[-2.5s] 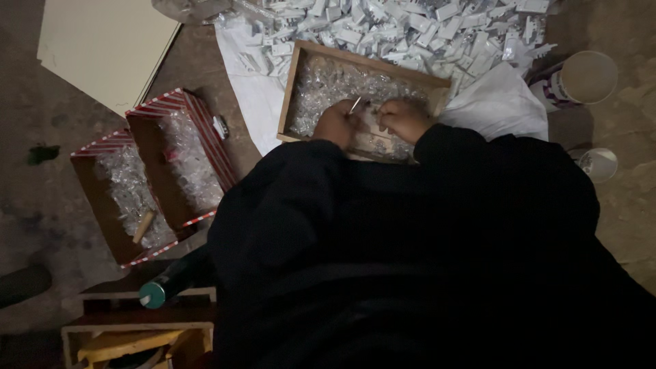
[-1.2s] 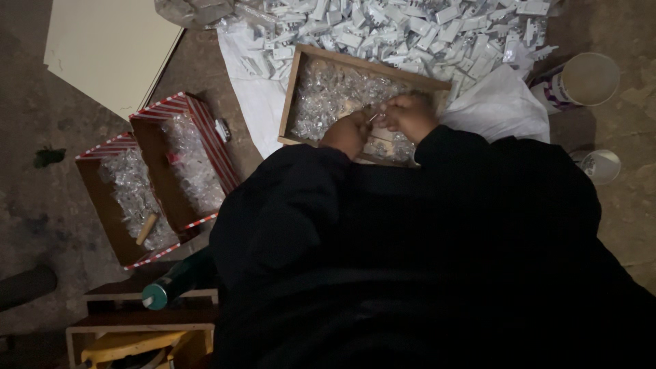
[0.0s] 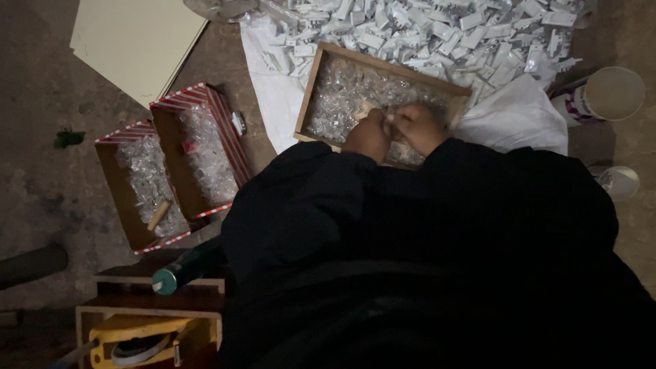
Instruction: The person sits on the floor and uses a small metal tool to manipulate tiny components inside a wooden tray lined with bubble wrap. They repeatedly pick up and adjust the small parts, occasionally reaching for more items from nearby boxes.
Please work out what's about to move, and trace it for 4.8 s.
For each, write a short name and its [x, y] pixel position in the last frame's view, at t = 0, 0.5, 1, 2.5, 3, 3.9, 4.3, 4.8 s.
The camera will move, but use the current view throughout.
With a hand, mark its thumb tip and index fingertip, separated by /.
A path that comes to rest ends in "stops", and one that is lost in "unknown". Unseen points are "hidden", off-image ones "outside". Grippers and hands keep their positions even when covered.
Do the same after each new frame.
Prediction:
left hand: [385, 123]/[381, 123] [373, 127]/[362, 120] [385, 126]/[385, 116] [381, 121]/[382, 122] [383, 121]/[383, 116] [377, 123]/[381, 109] [382, 125]/[383, 108] [383, 125]/[378, 118]
right hand: [391, 118]/[391, 126] [388, 137]/[392, 142] [388, 136]/[391, 130] [391, 120]/[394, 123] [392, 122]/[394, 124] [398, 124]/[399, 124] [391, 123]/[395, 120] [394, 131]/[402, 128]

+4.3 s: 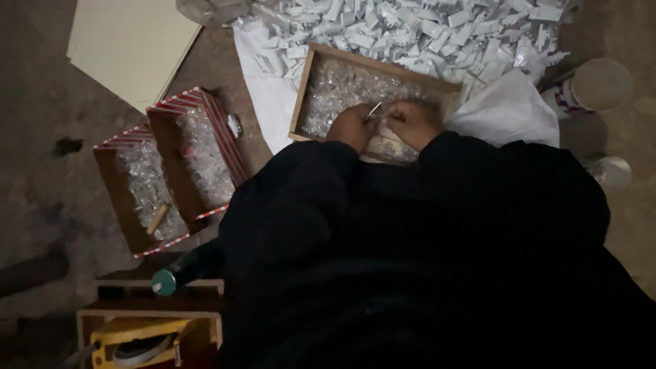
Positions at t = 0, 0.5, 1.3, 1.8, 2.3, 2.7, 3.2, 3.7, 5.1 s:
small thin metal tool: [375, 109] [366, 117] [347, 107] [356, 117] [366, 119] [372, 123] [366, 124] [378, 130] hidden
left hand: [374, 124]/[375, 108] [375, 124]/[370, 118] [346, 116]/[353, 123] [352, 129]/[359, 134] [374, 128]/[373, 129] [377, 138]/[375, 136] [373, 134]/[372, 131] [373, 140]/[377, 135] [370, 132]/[364, 128]
right hand: [384, 122]/[387, 120] [386, 130]/[394, 126] [426, 128]/[423, 122] [410, 124]/[411, 126] [383, 127]/[388, 125] [380, 127]/[384, 128] [382, 132]/[377, 129] [386, 120]/[385, 125] [375, 128]/[378, 137]

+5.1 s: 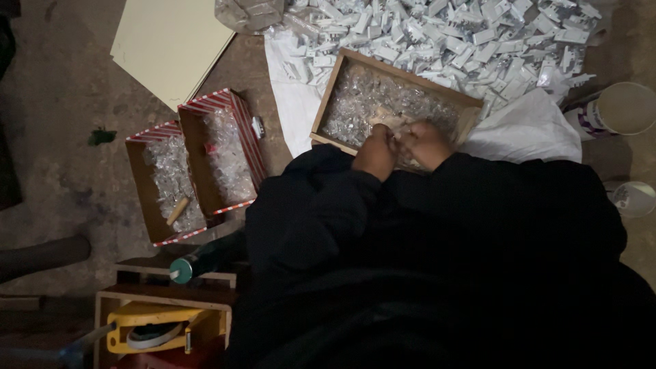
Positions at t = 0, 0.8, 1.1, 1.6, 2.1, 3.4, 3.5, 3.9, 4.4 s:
small thin metal tool: hidden [388, 129] [392, 128] [392, 125] [394, 128] [387, 121] [378, 116] [386, 120] [385, 122]
left hand: [393, 139]/[387, 134] [393, 139]/[392, 137] [394, 141]/[396, 141] [393, 138]/[392, 138] [395, 139]/[389, 134] [393, 131]/[389, 132] [385, 126]/[383, 130] [392, 127]/[394, 124] [398, 136]/[396, 137]
right hand: [398, 135]/[400, 144] [406, 145]/[408, 142] [404, 142]/[405, 139] [402, 138]/[404, 142] [406, 144]/[408, 147] [405, 136]/[404, 135] [416, 132]/[413, 126] [394, 145]/[396, 140] [400, 136]/[399, 141]

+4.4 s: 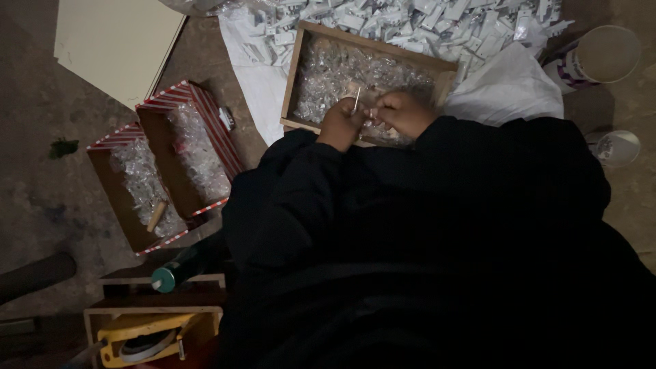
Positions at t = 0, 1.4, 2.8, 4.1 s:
left hand: [371, 112]/[370, 113] [363, 114]/[366, 112] [366, 114]/[365, 115] [374, 130]/[372, 125]
right hand: [374, 112]/[374, 117] [378, 118]/[372, 98] [376, 112]/[374, 114] [375, 121]/[377, 119]

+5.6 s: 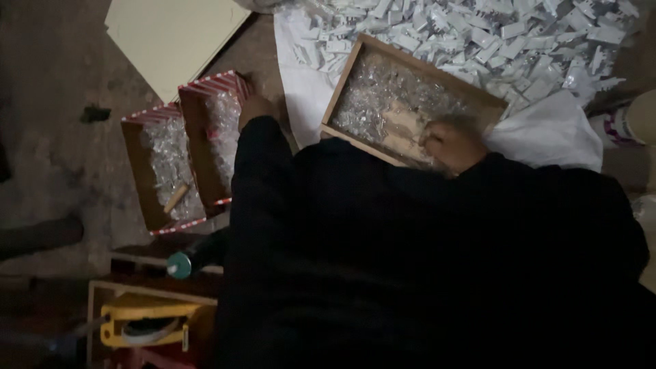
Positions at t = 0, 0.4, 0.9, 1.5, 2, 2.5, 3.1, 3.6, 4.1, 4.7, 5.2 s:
small thin metal tool: hidden hidden hidden hidden hidden hidden [355, 108] [415, 143] [414, 138] [408, 127] [410, 132]
red striped cardboard box of clear parts: [216, 137] [216, 136] [213, 132] [242, 100] [273, 115] [271, 119] [268, 131] stops
left hand: [267, 101]/[263, 103] [265, 105]/[264, 109] [278, 73]/[259, 69] [268, 115]/[260, 117] [266, 113]/[263, 117] [263, 110]/[250, 109] [361, 122]/[351, 116] [413, 156]/[408, 145] [416, 153]/[418, 153] [410, 145]/[412, 136] [412, 143]/[406, 139]
right hand: [424, 143]/[427, 144] [425, 148]/[428, 147] [419, 148]/[423, 145] [417, 150]/[423, 147] [420, 152]/[423, 148] [419, 151]/[419, 146] [412, 149]/[413, 145] [413, 157]/[411, 152] [413, 160]/[416, 150] [418, 134]/[416, 129] [417, 134]/[414, 133]

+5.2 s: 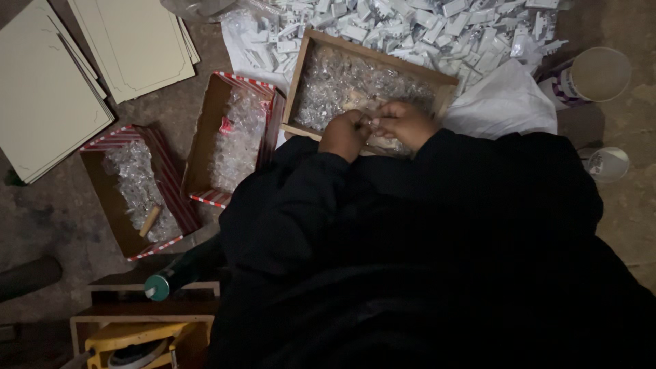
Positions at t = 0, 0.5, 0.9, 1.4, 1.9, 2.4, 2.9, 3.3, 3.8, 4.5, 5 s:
left hand: [371, 130]/[365, 127] [370, 132]/[368, 131] [362, 125]/[365, 126] [366, 127]/[364, 121] [370, 134]/[370, 130] [370, 132]/[365, 126] [363, 126]/[362, 125] [370, 132]/[368, 125] [370, 132]/[367, 127] [371, 136]/[371, 125] [320, 108]/[314, 105]
right hand: [376, 121]/[374, 121] [376, 128]/[372, 126] [384, 124]/[378, 117] [379, 127]/[378, 126] [377, 132]/[381, 137] [380, 133]/[378, 133] [376, 131]/[374, 126] [380, 136]/[379, 130] [381, 130]/[375, 127] [374, 129]/[374, 134] [381, 135]/[376, 129]

